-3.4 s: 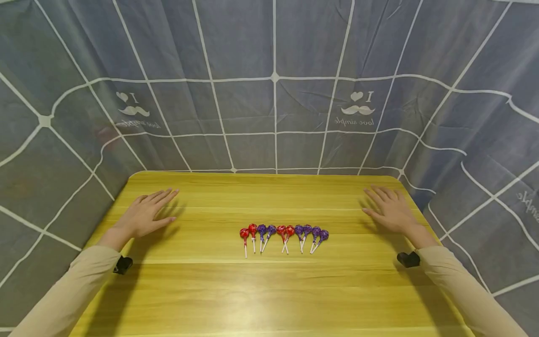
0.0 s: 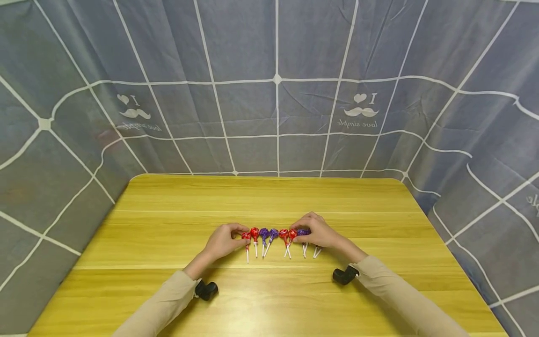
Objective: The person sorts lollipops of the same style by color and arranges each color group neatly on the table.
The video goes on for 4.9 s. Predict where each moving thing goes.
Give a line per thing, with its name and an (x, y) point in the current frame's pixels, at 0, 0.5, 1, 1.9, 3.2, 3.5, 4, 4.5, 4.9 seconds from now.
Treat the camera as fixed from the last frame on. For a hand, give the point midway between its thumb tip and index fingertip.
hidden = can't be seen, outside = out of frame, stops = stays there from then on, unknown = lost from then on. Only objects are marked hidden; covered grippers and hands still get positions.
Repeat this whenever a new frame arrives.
red lollipop: (247, 241) (247, 241) (247, 241) (243, 242) (225, 217) (231, 205) (242, 191) (251, 183) (254, 180)
red lollipop: (291, 239) (292, 239) (292, 239) (296, 235) (294, 215) (288, 206) (277, 190) (272, 184) (269, 180)
left hand: (247, 237) (246, 237) (247, 237) (243, 239) (223, 215) (230, 201) (240, 187) (249, 179) (251, 176)
right hand: (288, 235) (290, 235) (290, 235) (293, 232) (291, 213) (285, 203) (275, 187) (269, 180) (267, 176)

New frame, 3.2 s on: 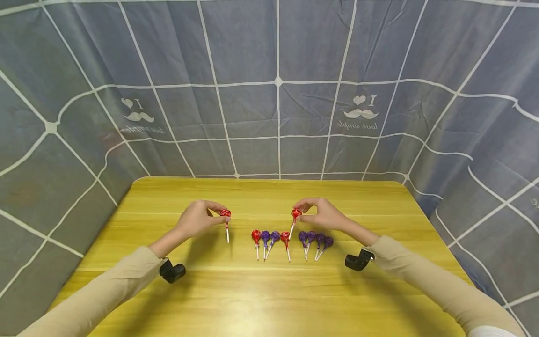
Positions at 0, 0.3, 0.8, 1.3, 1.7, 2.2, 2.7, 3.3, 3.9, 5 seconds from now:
red lollipop: (227, 219) (232, 207) (244, 193) (253, 185) (255, 182) (257, 184) stops
red lollipop: (296, 217) (289, 208) (278, 192) (273, 186) (270, 182) (267, 183) stops
left hand: (225, 216) (232, 203) (242, 189) (250, 181) (252, 178) (255, 180) (255, 181) (256, 182) (255, 183) (252, 184)
right hand: (292, 215) (286, 205) (276, 189) (271, 182) (269, 179) (265, 180) (264, 182) (263, 184) (263, 184) (269, 181)

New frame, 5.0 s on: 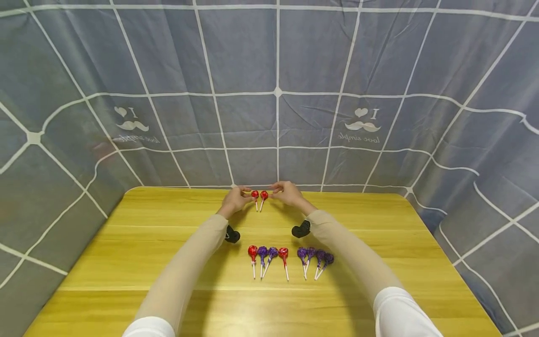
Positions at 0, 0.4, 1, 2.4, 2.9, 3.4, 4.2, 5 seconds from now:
purple lollipop: (263, 256) (263, 256) (263, 256) (263, 256) (263, 253) (263, 255) (262, 246) (249, 227)
purple lollipop: (327, 262) (327, 262) (327, 262) (327, 262) (328, 260) (330, 261) (333, 250) (296, 226)
left hand: (249, 195) (246, 198) (250, 217) (261, 246) (263, 251) (262, 252) (261, 242) (246, 224)
right hand: (267, 192) (276, 196) (293, 209) (327, 256) (327, 260) (328, 260) (331, 248) (294, 224)

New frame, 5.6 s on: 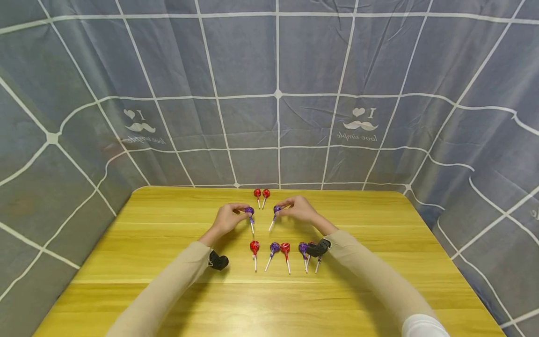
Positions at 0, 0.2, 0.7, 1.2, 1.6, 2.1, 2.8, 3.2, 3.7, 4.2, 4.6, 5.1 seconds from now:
purple lollipop: (276, 213) (272, 212) (267, 214) (265, 215) stops
left hand: (247, 211) (247, 210) (252, 212) (254, 212) (255, 213) (254, 213) (254, 213) (254, 213) (254, 214) (253, 212) (248, 213) (249, 222)
right hand: (274, 210) (270, 210) (265, 211) (263, 213) (262, 213) (262, 214) (263, 214) (263, 214) (263, 214) (265, 212) (273, 214) (284, 223)

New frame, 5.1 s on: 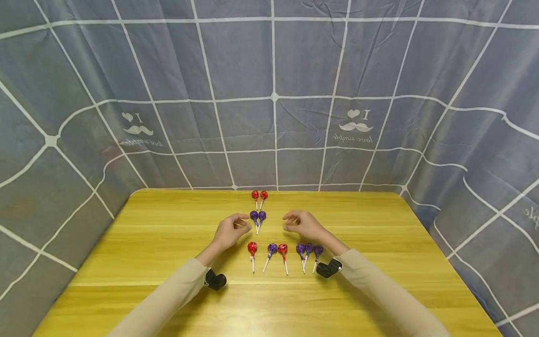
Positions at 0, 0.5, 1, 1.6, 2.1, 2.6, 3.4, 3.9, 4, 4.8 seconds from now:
red lollipop: (253, 251) (253, 251) (253, 251) (252, 251) (252, 251) (253, 250) (251, 245) (252, 232) (251, 228) (264, 205)
red lollipop: (283, 253) (283, 253) (283, 253) (284, 252) (283, 252) (283, 251) (286, 244) (293, 233) (294, 231) (295, 210)
left hand: (247, 223) (248, 240) (249, 246) (254, 245) (252, 247) (252, 249) (250, 240) (250, 228) (249, 225) (263, 202)
right hand: (281, 224) (284, 238) (282, 245) (280, 248) (278, 250) (279, 251) (283, 242) (289, 232) (290, 229) (293, 209)

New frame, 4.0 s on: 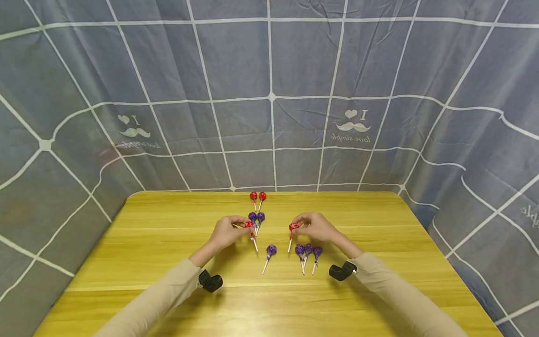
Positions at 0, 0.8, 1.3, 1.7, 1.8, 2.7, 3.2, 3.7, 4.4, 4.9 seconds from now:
red lollipop: (250, 229) (263, 206) (267, 199) (270, 192) (272, 190) (276, 194) (277, 196) stops
red lollipop: (293, 231) (294, 211) (290, 201) (289, 195) (288, 193) (283, 196) stops
left hand: (248, 227) (261, 203) (266, 195) (268, 187) (270, 186) (275, 192) stops
right hand: (289, 230) (291, 209) (288, 198) (286, 192) (286, 191) (281, 193) stops

